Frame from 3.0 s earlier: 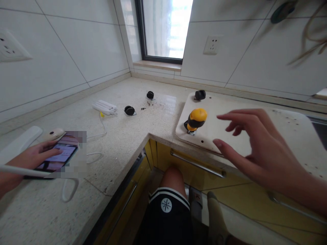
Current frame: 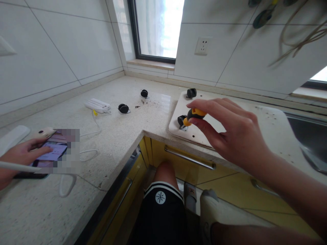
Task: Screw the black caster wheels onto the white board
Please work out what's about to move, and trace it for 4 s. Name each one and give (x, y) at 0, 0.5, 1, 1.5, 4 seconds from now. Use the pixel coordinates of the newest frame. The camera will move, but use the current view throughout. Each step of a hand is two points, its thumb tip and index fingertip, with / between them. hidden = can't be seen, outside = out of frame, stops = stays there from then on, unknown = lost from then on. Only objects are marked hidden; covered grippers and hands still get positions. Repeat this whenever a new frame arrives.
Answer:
yellow and black screwdriver: (193, 116) (193, 115) (193, 115) (193, 116) (185, 106)
smartphone: (50, 154) (50, 155) (50, 155) (50, 155) (35, 174)
left hand: (54, 146)/(53, 142) (54, 146)/(52, 138) (55, 146)/(53, 140) (56, 146)/(52, 141) (163, 231)/(169, 234)
right hand: (194, 118)/(186, 110) (195, 118)/(185, 110) (193, 119)/(187, 110) (195, 119)/(186, 110) (179, 105)/(182, 99)

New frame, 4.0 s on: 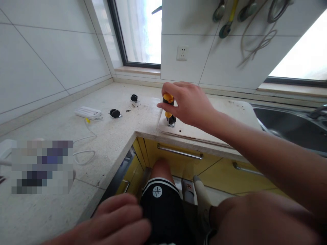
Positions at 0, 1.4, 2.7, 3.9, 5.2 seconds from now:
yellow and black screwdriver: (168, 105) (167, 107) (227, 91) (220, 123) outside
left hand: (157, 207)/(160, 204) (172, 127)/(168, 117) (171, 120)/(170, 111) (174, 100)/(176, 95) unknown
right hand: (162, 104)/(164, 99) (155, 108)/(167, 102) (240, 89)/(245, 75) (212, 128)/(220, 119) outside

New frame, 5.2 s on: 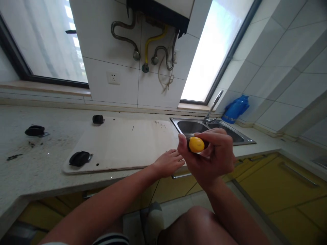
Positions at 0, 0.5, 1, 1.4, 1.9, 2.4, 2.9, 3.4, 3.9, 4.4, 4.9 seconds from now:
yellow and black screwdriver: (195, 144) (184, 148) (175, 149) (190, 137) (191, 140) (182, 137) (184, 136) (184, 136) (186, 137) (188, 139) (188, 137)
black caster wheel: outside outside (70, 151) (132, 137) (162, 148) stops
right hand: (179, 133)/(194, 137) (170, 141)/(183, 143) (161, 144)/(175, 145) (181, 130)/(194, 135) (183, 131)/(193, 137) (180, 127)/(186, 134) (180, 126)/(187, 132) (180, 127)/(187, 132) (184, 126)/(190, 132) (185, 128)/(191, 134) (187, 127)/(193, 133)

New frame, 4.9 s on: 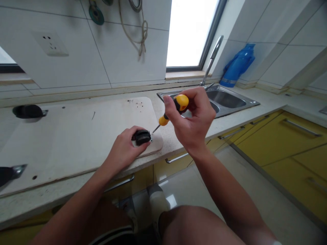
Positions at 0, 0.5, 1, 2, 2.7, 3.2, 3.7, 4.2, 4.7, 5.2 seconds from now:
yellow and black screwdriver: (170, 114) (167, 116) (155, 122) (152, 117) (156, 120) (156, 122) (157, 123) (159, 124) (192, 126) (194, 124)
small dark screw: hidden hidden hidden outside outside outside outside (48, 152) (151, 130) (150, 125)
left hand: (150, 141)/(146, 134) (149, 142)/(146, 135) (148, 141)/(147, 135) outside outside outside outside (144, 121)/(145, 122) (152, 124)/(149, 125) (151, 125)/(148, 124)
right hand: (165, 96)/(178, 106) (166, 99)/(174, 108) (147, 108)/(155, 116) (147, 107)/(153, 105) (150, 107)/(160, 113) (150, 109)/(160, 112) (152, 108)/(161, 112) (155, 108)/(164, 116) (205, 112)/(200, 116) (222, 113)/(206, 117)

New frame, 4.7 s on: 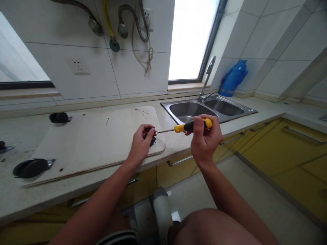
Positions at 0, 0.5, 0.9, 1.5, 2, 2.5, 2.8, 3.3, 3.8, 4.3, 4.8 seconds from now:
yellow and black screwdriver: (188, 127) (191, 127) (187, 129) (182, 135) (182, 135) (186, 133) (186, 133) (194, 129) (185, 126) (183, 127) (175, 127)
small dark screw: (155, 133) (155, 129) (154, 129) (153, 130) (153, 129) (158, 119) (158, 119) (158, 128) (160, 134) stops
left hand: (156, 128)/(154, 129) (155, 128)/(153, 128) (154, 128)/(152, 128) (154, 128)/(151, 128) (152, 128)/(150, 123) (156, 127)/(153, 129) (156, 139)/(156, 134) (151, 144)/(149, 135) stops
right hand: (196, 117)/(194, 120) (211, 117)/(201, 121) (200, 118)/(195, 126) (191, 129)/(189, 133) (190, 130)/(188, 134) (194, 129)/(191, 135) (195, 130)/(192, 135) (206, 121)/(204, 126) (190, 116)/(192, 121) (186, 118)/(188, 122) (174, 120)/(179, 124)

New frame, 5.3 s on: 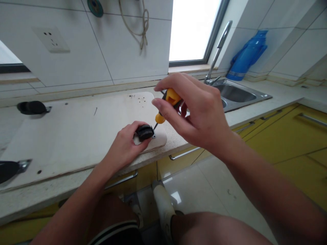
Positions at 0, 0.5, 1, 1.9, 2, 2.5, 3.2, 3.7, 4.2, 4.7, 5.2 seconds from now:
yellow and black screwdriver: (166, 108) (160, 106) (159, 104) (157, 108) (159, 105) (162, 104) (162, 105) (158, 105) (159, 111) (162, 105) (161, 108)
right hand: (154, 101)/(156, 98) (145, 106)/(146, 96) (146, 101)/(147, 91) (143, 100)/(148, 91) (144, 107)/(147, 91) (150, 101)/(151, 90) (151, 100)/(155, 91) (146, 99)/(152, 91) (144, 95)/(152, 92) (154, 93)/(154, 85) (150, 96)/(152, 88)

